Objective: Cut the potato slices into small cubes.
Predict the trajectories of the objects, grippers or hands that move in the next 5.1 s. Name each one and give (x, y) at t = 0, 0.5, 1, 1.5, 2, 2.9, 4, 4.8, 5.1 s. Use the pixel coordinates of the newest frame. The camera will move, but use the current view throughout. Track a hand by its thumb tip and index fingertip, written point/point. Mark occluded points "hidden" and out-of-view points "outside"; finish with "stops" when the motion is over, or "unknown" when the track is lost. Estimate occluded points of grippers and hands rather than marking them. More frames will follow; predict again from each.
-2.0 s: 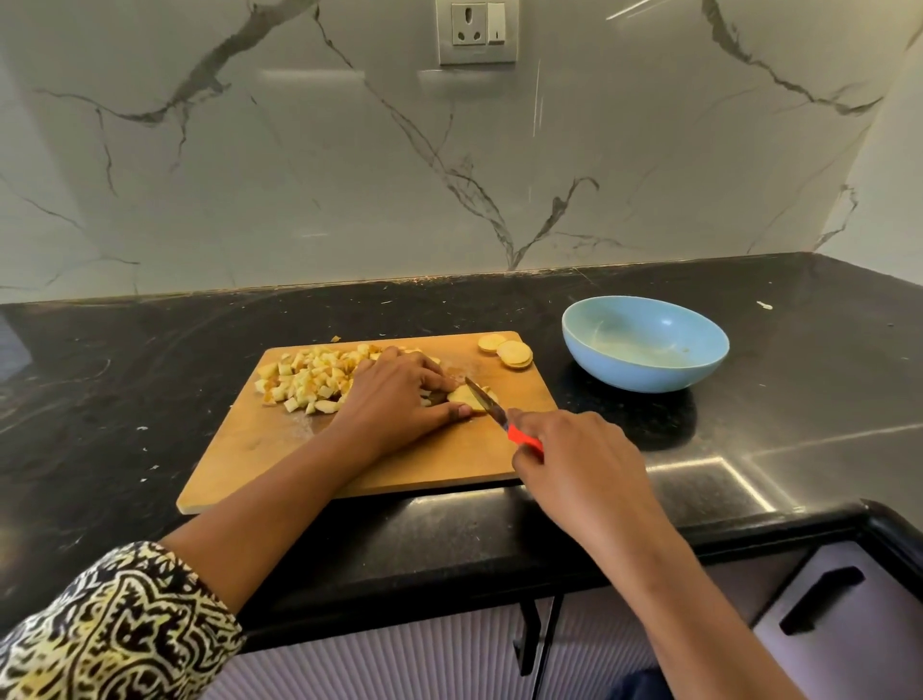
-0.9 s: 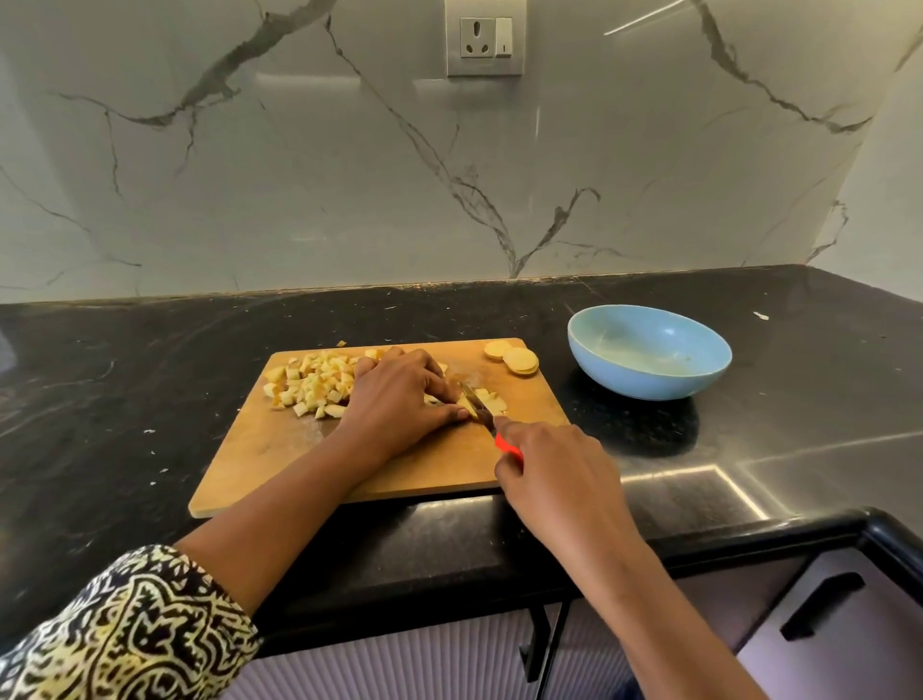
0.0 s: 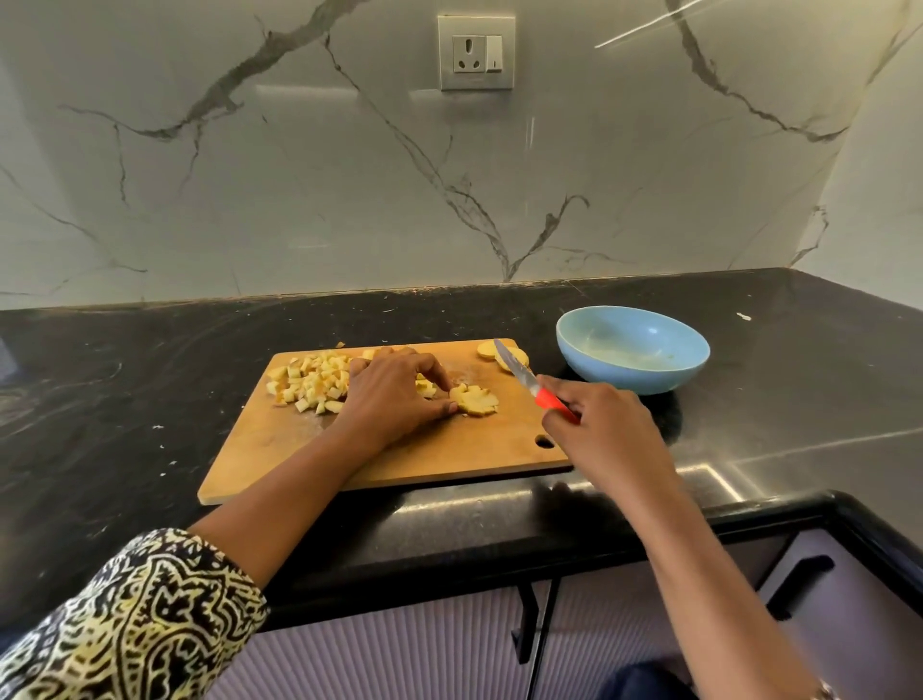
red-handled knife: (537, 390) (523, 383) (525, 384) (530, 383) (542, 382) (536, 380) (507, 371) (482, 336) (485, 334)
potato slice: (473, 400) (473, 400) (473, 400) (473, 400) (442, 397) (437, 389) hidden hidden hidden
left hand: (459, 396)/(450, 381) (444, 387)/(443, 378) (477, 407)/(477, 378) (442, 368)/(448, 351) (449, 381)/(450, 376) (458, 400)/(478, 384) (331, 345)/(337, 337) (345, 341)/(346, 341) (347, 334)/(353, 334)
right hand: (545, 402)/(532, 366) (530, 397)/(524, 362) (529, 395)/(527, 361) (535, 393)/(533, 362) (544, 388)/(545, 360) (539, 387)/(540, 358) (510, 385)/(504, 347) (482, 344)/(481, 310) (485, 340)/(484, 307)

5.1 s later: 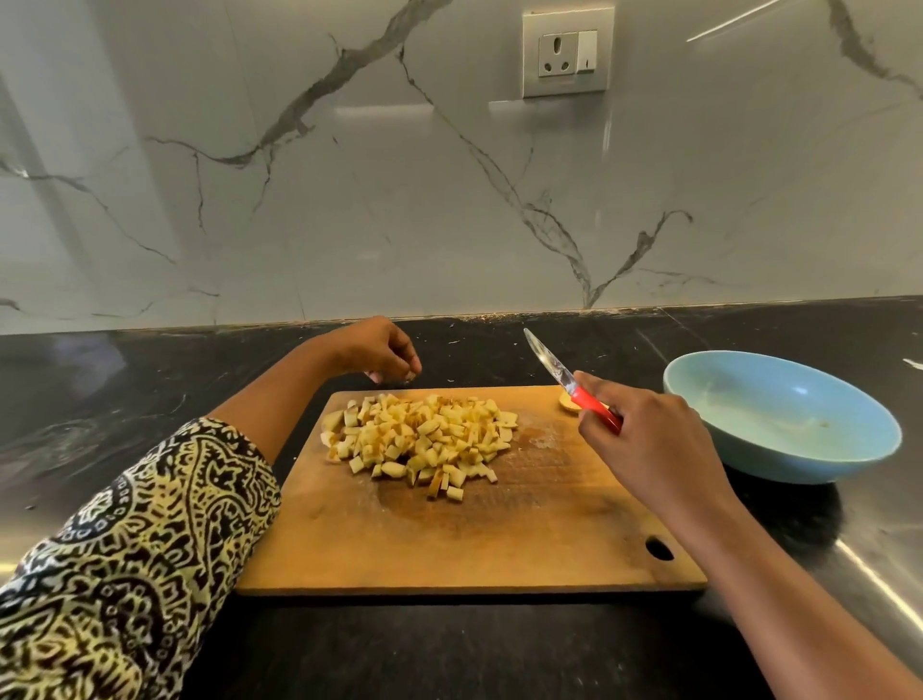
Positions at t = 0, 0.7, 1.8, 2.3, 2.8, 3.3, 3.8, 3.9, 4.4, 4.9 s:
red-handled knife: (575, 391) (622, 404) (677, 438) (660, 458) (642, 510) (620, 492) (722, 544) (727, 523) (618, 495) (693, 518)
potato slice: (582, 409) (582, 409) (599, 390) (558, 480) (562, 481) (563, 482) stops
left hand: (409, 374)/(415, 374) (452, 391)/(453, 346) (589, 382)/(587, 371) (563, 454)/(566, 435) (553, 491)/(566, 477) (562, 526)/(562, 488) (562, 531)/(562, 491) stops
right hand: (576, 401)/(574, 357) (623, 411)/(626, 376) (678, 453)/(685, 408) (666, 471)/(666, 422) (657, 518)/(622, 465) (632, 498)/(589, 454) (770, 557)/(713, 551) (756, 528)/(685, 504) (627, 507)/(587, 469) (729, 525)/(662, 500)

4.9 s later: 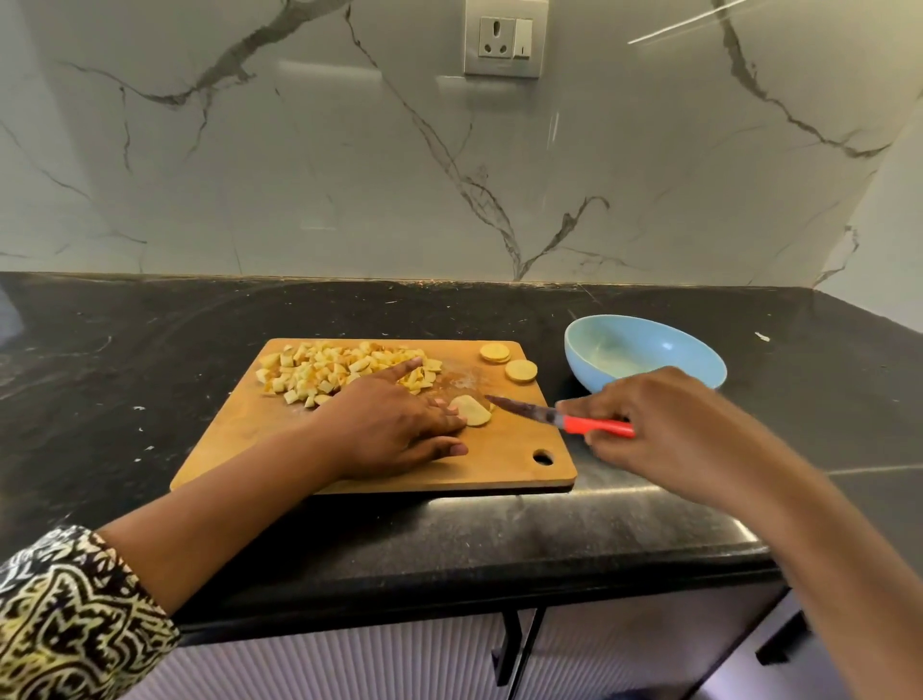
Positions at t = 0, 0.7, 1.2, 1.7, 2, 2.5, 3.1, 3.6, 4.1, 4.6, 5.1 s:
red-handled knife: (561, 421) (570, 470) (609, 445) (566, 417) (568, 419) (563, 416) (563, 418) (551, 419) (518, 449) (499, 442) (505, 454)
left hand: (464, 441)/(474, 414) (467, 437)/(474, 419) (478, 389)/(514, 391) (467, 397)/(495, 392) (463, 408)/(502, 399) (463, 415)/(490, 399) (463, 417)/(470, 405) (465, 413)/(466, 396) (471, 402)/(470, 371) (464, 415)/(465, 401) (460, 427)/(464, 394)
right hand: (585, 425)/(540, 409) (583, 477)/(537, 445) (626, 464)/(593, 427) (574, 436)/(568, 393) (574, 435)/(570, 392) (569, 429)/(565, 386) (569, 428)/(564, 384) (555, 429)/(549, 387) (515, 447)/(504, 396) (504, 444)/(488, 415) (506, 451)/(490, 409)

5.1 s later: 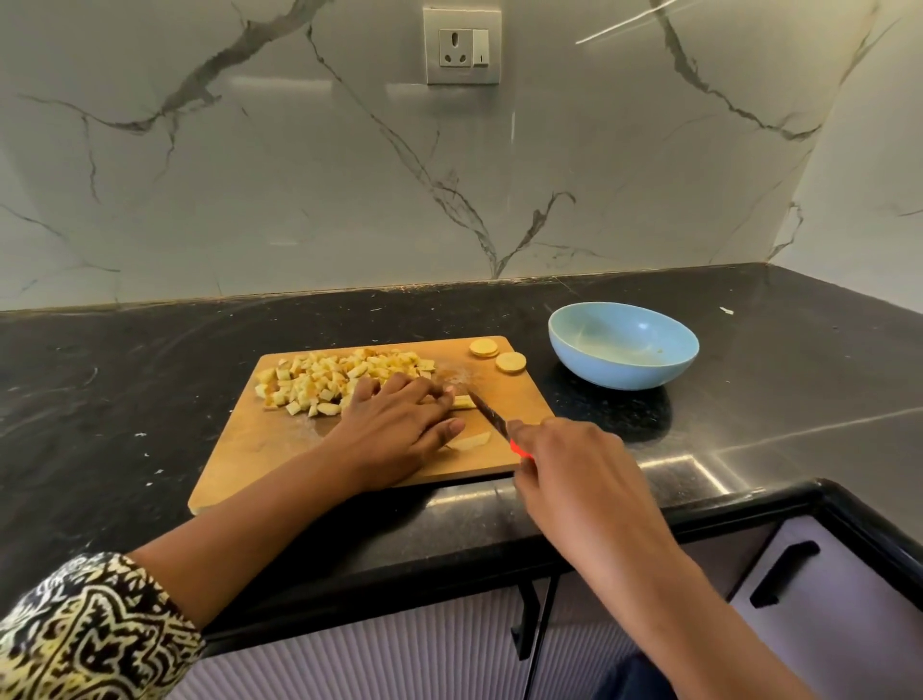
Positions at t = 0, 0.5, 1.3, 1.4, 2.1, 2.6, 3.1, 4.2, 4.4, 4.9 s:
red-handled knife: (509, 437) (508, 431) (468, 418) (485, 447) (468, 431) (507, 448) (528, 379) (523, 384) (523, 383) (523, 438)
left hand: (464, 419)/(460, 389) (474, 423)/(467, 385) (462, 398)/(452, 392) (462, 399)/(452, 390) (447, 398)/(440, 388) (440, 392)/(437, 380) (480, 409)/(485, 404) (450, 403)/(444, 398) (450, 402)/(442, 397) (467, 402)/(458, 395)
right hand: (511, 434)/(490, 398) (504, 426)/(491, 381) (471, 437)/(463, 398) (483, 465)/(471, 404) (470, 433)/(457, 402) (517, 457)/(489, 420) (532, 394)/(527, 359) (529, 398)/(524, 362) (528, 398)/(521, 363) (520, 440)/(503, 390)

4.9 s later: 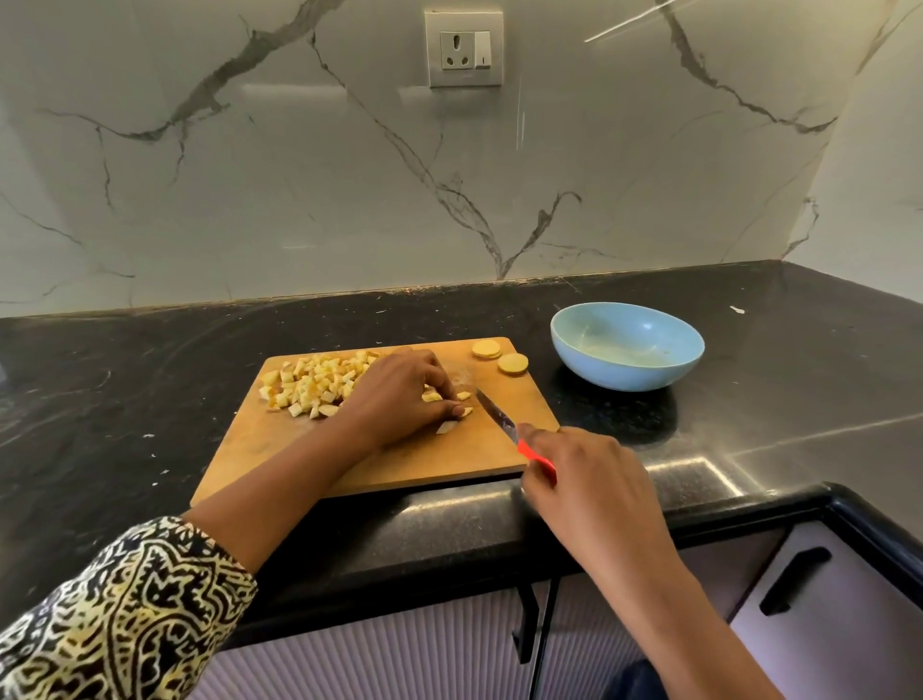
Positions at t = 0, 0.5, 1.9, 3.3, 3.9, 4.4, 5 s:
red-handled knife: (519, 440) (494, 441) (528, 375) (529, 378) (556, 369) stops
potato slice: (486, 348) (486, 348) (486, 348) (486, 348) (486, 348) (484, 340) (494, 325)
potato slice: hidden hidden hidden hidden hidden (486, 349) (490, 331)
left hand: (466, 404)/(459, 396) (449, 413)/(456, 410) (446, 392)/(454, 383) (396, 349)/(403, 330) (481, 358)/(487, 319) (487, 352)/(493, 328) (495, 329)/(498, 325)
right hand: (516, 442)/(499, 392) (491, 445)/(483, 425) (529, 385)/(530, 353) (531, 387)/(532, 357) (555, 379)/(562, 347) stops

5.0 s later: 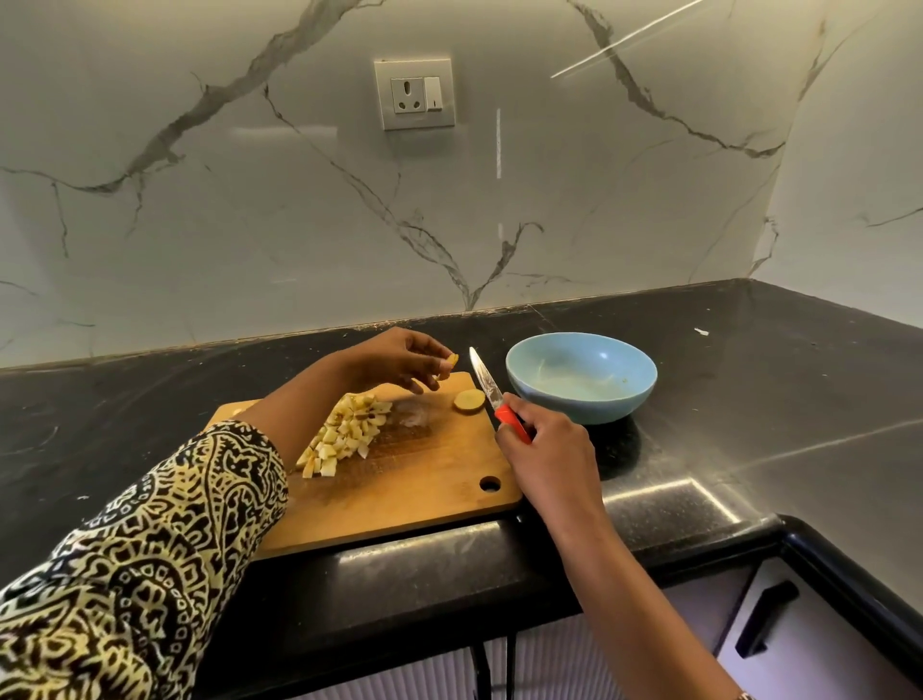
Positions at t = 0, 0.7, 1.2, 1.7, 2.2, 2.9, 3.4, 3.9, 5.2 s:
red-handled knife: (499, 407) (503, 406) (502, 406) (478, 441) (470, 462) (515, 463) (462, 463) (503, 493) (519, 479)
potato slice: (447, 362) (424, 386) (436, 380) (416, 455) (414, 456) (413, 455) (411, 456) (414, 454) (429, 453)
potato slice: (443, 368) (432, 404) stops
left hand: (448, 366)/(453, 361) (436, 393)/(437, 387) (432, 384)/(437, 373) (384, 460)/(411, 436) (394, 478)/(419, 454) (399, 476)/(424, 452) (396, 478)/(424, 449) (397, 476)/(419, 457) (412, 449)/(431, 440)
right hand: (497, 418)/(508, 382) (500, 418)/(511, 383) (500, 416)/(511, 378) (487, 452)/(472, 412) (481, 464)/(452, 437) (532, 459)/(493, 462) (472, 466)/(438, 445) (521, 494)/(469, 495) (529, 488)/(497, 456)

